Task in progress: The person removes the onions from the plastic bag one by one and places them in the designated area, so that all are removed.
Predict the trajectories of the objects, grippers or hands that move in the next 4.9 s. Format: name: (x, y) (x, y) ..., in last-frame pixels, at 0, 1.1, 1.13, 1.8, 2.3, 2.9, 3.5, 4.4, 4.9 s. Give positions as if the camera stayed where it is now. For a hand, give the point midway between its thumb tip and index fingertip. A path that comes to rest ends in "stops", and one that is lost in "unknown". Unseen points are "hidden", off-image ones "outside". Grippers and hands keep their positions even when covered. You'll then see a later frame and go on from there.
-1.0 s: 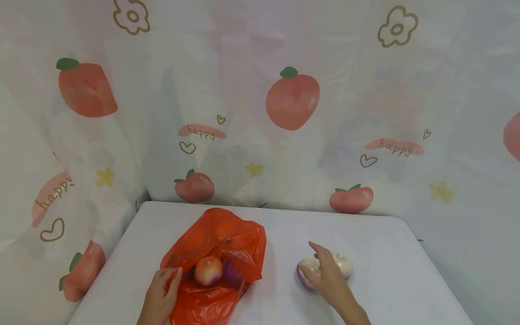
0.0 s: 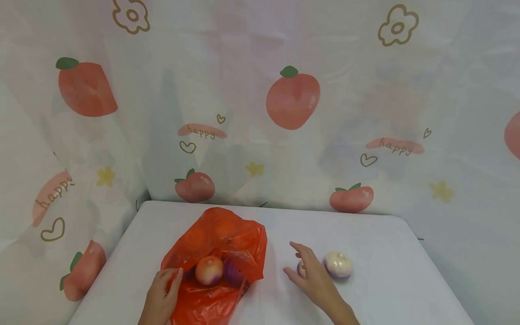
right hand: (296, 255) (269, 269) (268, 270) (259, 277) (254, 289) (238, 287) (230, 280) (223, 274) (232, 273)

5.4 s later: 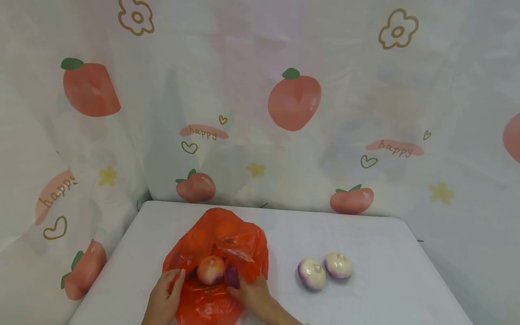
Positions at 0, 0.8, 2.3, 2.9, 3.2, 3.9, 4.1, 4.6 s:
white and purple onion: (233, 275) (234, 274) (232, 285) (236, 288) (241, 286) (260, 278) (267, 276) (283, 264)
right hand: (239, 271) (237, 274) (236, 283) (240, 285) (245, 282) (267, 276) (273, 274) (290, 261)

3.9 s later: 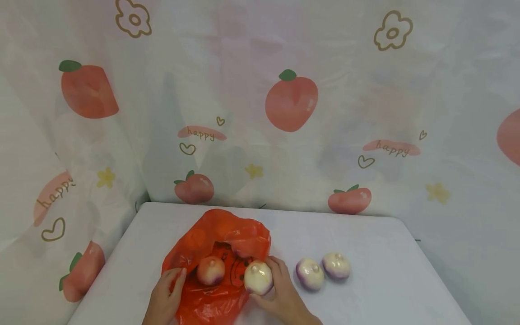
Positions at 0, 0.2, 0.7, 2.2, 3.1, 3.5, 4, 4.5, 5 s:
white and purple onion: (258, 278) (265, 276) (281, 264) (279, 258) stops
right hand: (266, 276) (272, 274) (288, 260) (289, 253) (293, 254) (292, 253) (286, 250) (278, 246) (272, 253)

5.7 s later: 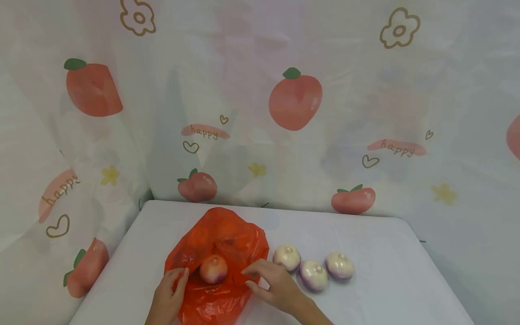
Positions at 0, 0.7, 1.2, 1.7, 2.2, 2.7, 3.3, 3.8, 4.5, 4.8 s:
white and purple onion: (213, 269) (213, 269) (213, 269) (213, 269) (213, 269) (213, 269) (212, 269) (214, 272) (218, 277) (222, 280)
right hand: (254, 277) (245, 287) (233, 285) (225, 282) (224, 275) (224, 272) (221, 266) (222, 268) (228, 275) (231, 277)

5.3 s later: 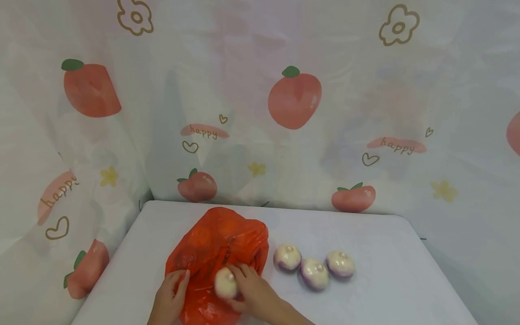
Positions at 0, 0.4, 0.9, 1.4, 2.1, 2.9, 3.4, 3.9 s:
white and purple onion: (227, 283) (231, 283) (241, 282) (249, 285) (257, 297) (264, 307) (275, 296) (285, 287)
right hand: (237, 281) (240, 281) (249, 279) (258, 284) (263, 294) (270, 302) (282, 293) (290, 284)

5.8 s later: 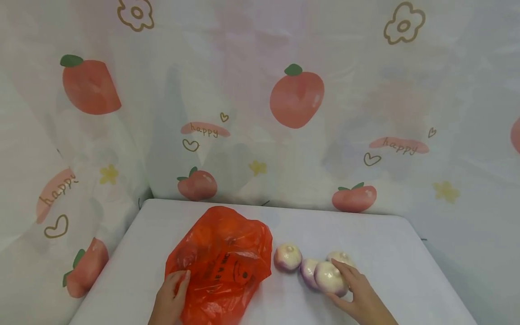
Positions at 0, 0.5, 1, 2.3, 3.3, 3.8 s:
white and purple onion: (331, 278) (335, 281) (338, 282) (347, 290) stops
right hand: (337, 276) (341, 279) (344, 281) (355, 288) (356, 293) (356, 278)

